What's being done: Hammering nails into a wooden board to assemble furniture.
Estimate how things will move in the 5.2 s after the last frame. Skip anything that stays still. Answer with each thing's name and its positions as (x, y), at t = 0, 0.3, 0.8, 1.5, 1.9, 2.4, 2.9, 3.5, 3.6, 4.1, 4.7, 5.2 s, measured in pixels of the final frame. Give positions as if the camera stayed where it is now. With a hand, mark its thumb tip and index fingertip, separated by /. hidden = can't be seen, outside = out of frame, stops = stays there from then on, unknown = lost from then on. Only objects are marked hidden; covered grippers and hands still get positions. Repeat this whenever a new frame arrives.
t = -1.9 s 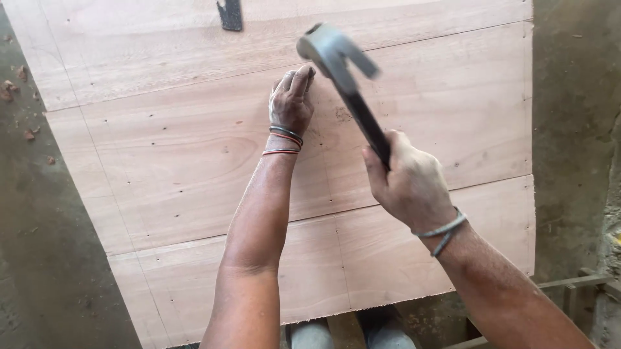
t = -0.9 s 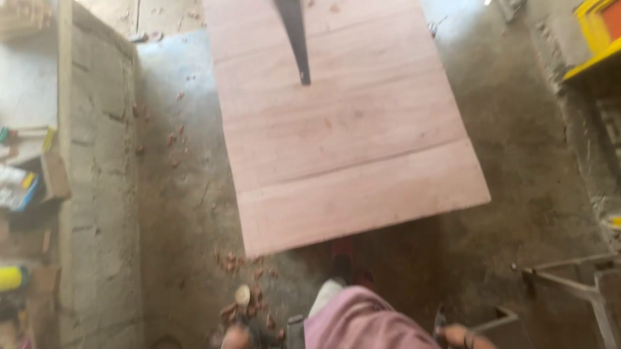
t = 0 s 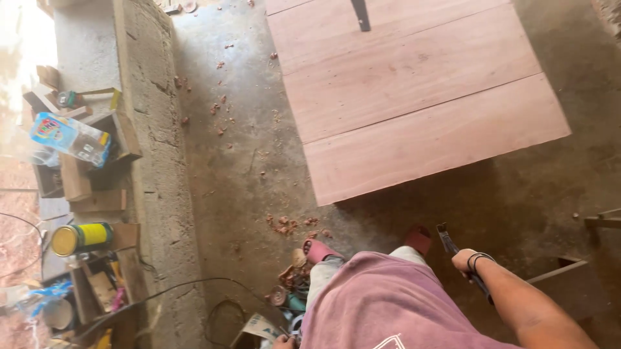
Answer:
claw hammer with black handle: (456, 254) (387, 251) (342, 241) (285, 216) (231, 156) (212, 157) (244, 133) (264, 112) (267, 116) (289, 107) (287, 108) (273, 91)
bunch of small metal nails: hidden hidden hidden hidden outside (287, 30) (317, 48) (334, 117) (334, 118) (329, 118) (334, 103) (324, 87)
left hand: (296, 330)/(297, 334) (220, 308)/(222, 308) (210, 228)/(204, 223) (187, 72)/(188, 72) outside/(206, 0) (287, 29)/(290, 29) (320, 49)/(323, 53) (332, 116)/(335, 120) (332, 117)/(335, 120) (329, 117)/(330, 120) (333, 103)/(334, 104) (324, 87)/(325, 90)
right hand: (457, 261)/(458, 269) (393, 262)/(395, 270) (346, 251)/(348, 259) (268, 223)/(267, 230) (218, 155)/(213, 161) (198, 150)/(195, 159) (235, 116)/(231, 122) (254, 97)/(254, 101) (258, 100)/(258, 104) (279, 91)/(280, 98) (274, 94)/(274, 97) (261, 76)/(259, 79)

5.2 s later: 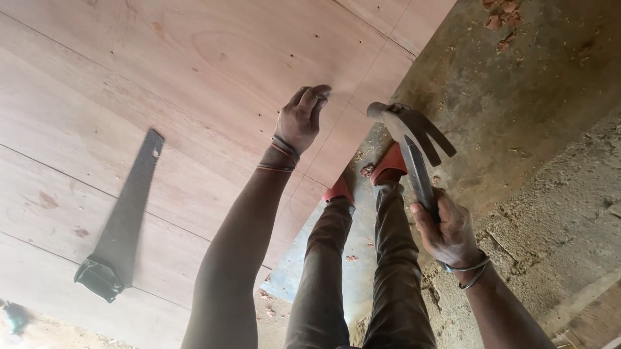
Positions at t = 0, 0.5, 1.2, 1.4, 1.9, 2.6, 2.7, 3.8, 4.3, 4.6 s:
claw hammer with black handle: (415, 165) (415, 163) (399, 163) (396, 161) (391, 170) (451, 198) (509, 252) (419, 196) (406, 219) (403, 219)
bunch of small metal nails: (323, 95) (325, 95) (324, 96) (323, 95) (327, 97) (332, 99) (332, 97) (280, 159) (292, 152) (294, 152)
left hand: (323, 97)/(327, 87) (323, 98)/(328, 89) (320, 99)/(324, 93) (321, 98)/(324, 92) (321, 103)/(330, 91) (318, 103)/(331, 96) (318, 105)/(332, 97) (280, 160)/(283, 157) (292, 152)/(293, 148) (290, 152)/(294, 150)
right hand: (414, 204)/(418, 203) (413, 205)/(420, 205) (399, 208)/(409, 204) (397, 208)/(405, 200) (395, 213)/(404, 199) (412, 227)/(419, 221) (418, 240)/(421, 232) (412, 238)/(417, 231) (400, 257)/(403, 249) (398, 256)/(403, 247)

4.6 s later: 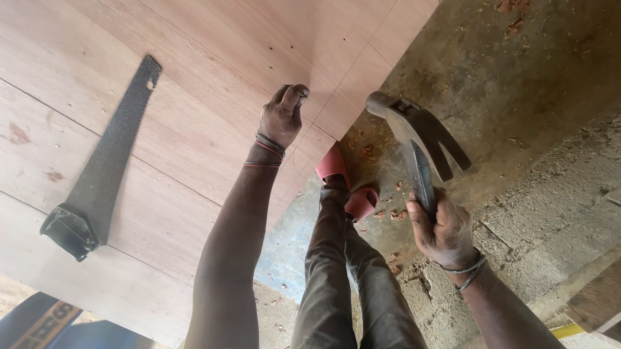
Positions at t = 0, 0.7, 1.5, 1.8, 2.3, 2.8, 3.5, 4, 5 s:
claw hammer with black handle: (419, 163) (385, 152) (346, 136) (359, 141) (400, 191) (391, 275) (338, 286) (352, 264) (323, 218)
bunch of small metal nails: (303, 94) hidden hidden (304, 90) (271, 139) (258, 167) (241, 159) (283, 120) (285, 118)
left hand: (298, 95)/(304, 90) (301, 98)/(306, 83) (301, 96)/(304, 90) (300, 97)/(308, 88) (267, 136)/(269, 133) (253, 166)/(255, 161) (239, 158)/(244, 153) (283, 123)/(286, 117) (285, 120)/(285, 115)
right hand: (411, 203)/(416, 194) (380, 207)/(383, 188) (364, 175)/(369, 170) (367, 182)/(376, 180) (399, 228)/(401, 226) (392, 302)/(400, 302) (334, 306)/(342, 310) (339, 282)/(346, 285) (316, 248)/(326, 247)

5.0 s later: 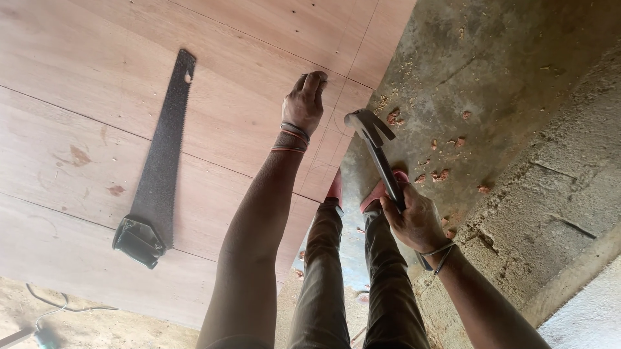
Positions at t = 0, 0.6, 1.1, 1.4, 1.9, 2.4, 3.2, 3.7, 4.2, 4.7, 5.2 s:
claw hammer with black handle: (383, 167) (385, 148) (364, 125) (389, 122) (395, 146) (387, 177) (380, 189) (365, 189) (344, 183) (338, 182) (351, 186)
bunch of small metal nails: (322, 79) (325, 84) (326, 83) (326, 83) (312, 96) (302, 131) (304, 133) (307, 130) (304, 130) stops
left hand: (323, 81)/(322, 76) (326, 84)/(325, 79) (323, 87)/(327, 78) (324, 85)/(326, 80) (311, 96)/(313, 94) (301, 131)/(303, 129) (303, 132)/(306, 130) (302, 132)/(307, 127) (302, 133)/(306, 125) (302, 136)/(305, 123) (301, 134)/(304, 129)
right hand: (384, 198)/(392, 195) (388, 186)/(397, 178) (381, 164)/(386, 154) (387, 166)/(395, 164) (390, 177)/(398, 179) (385, 209)/(392, 209) (380, 220)/(388, 217) (364, 233)/(379, 220) (355, 220)/(364, 214) (350, 213)/(362, 213) (358, 223)/(366, 223)

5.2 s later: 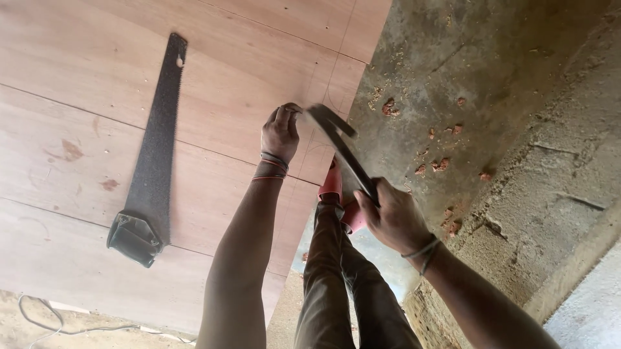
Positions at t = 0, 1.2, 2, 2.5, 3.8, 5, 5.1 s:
claw hammer with black handle: (349, 157) (354, 202) (346, 208) (365, 234) (386, 239) (376, 230) (384, 235)
hand saw with dark blade: (152, 162) (152, 162) (152, 162) (152, 162) (152, 162) (175, 173) (171, 184)
bunch of small metal nails: (294, 110) (280, 162) (280, 161) (287, 162) (263, 193) (141, 195) (138, 202)
left hand: (295, 115)/(298, 109) (281, 162)/(281, 159) (282, 162)/(282, 158) (284, 165)/(287, 159) (258, 190)/(258, 186) (146, 194)/(145, 199) (143, 202)/(144, 206)
right hand: (359, 195)/(368, 196) (359, 234)/(367, 232) (350, 242)/(361, 235) (355, 262)/(360, 252) (387, 265)/(394, 265) (378, 260)/(390, 256) (385, 267)/(396, 259)

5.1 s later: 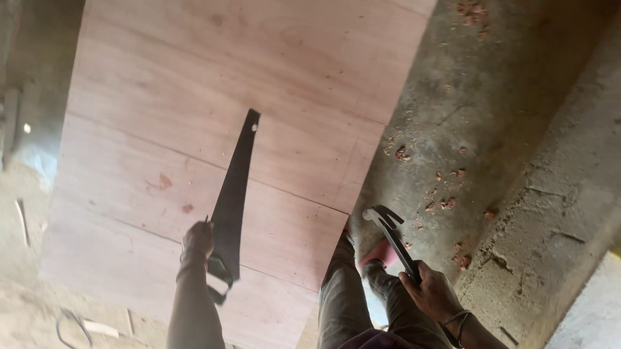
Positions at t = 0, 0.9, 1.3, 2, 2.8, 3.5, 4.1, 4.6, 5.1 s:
claw hammer with black handle: (400, 250) (515, 321) (468, 301) (412, 237) (336, 164) (248, 85) (216, 68) (231, 69) (224, 71)
hand saw with dark blade: (231, 208) (347, 172) (315, 109) (275, 77) stops
bunch of small metal nails: (207, 221) (310, 177) (285, 122) (238, 90) (213, 70) stops
left hand: (211, 221)/(209, 225) (316, 177)/(311, 183) (290, 123)/(287, 129) (242, 101)/(243, 93) (209, 68)/(211, 68) (213, 70)/(213, 68) stops
right hand: (402, 273)/(409, 270) (504, 347)/outside (461, 325)/(467, 335) (408, 266)/(413, 271) (341, 187)/(344, 188) (265, 112)/(272, 108) (235, 96)/(243, 92) (246, 94)/(257, 94) (240, 93)/(252, 92)

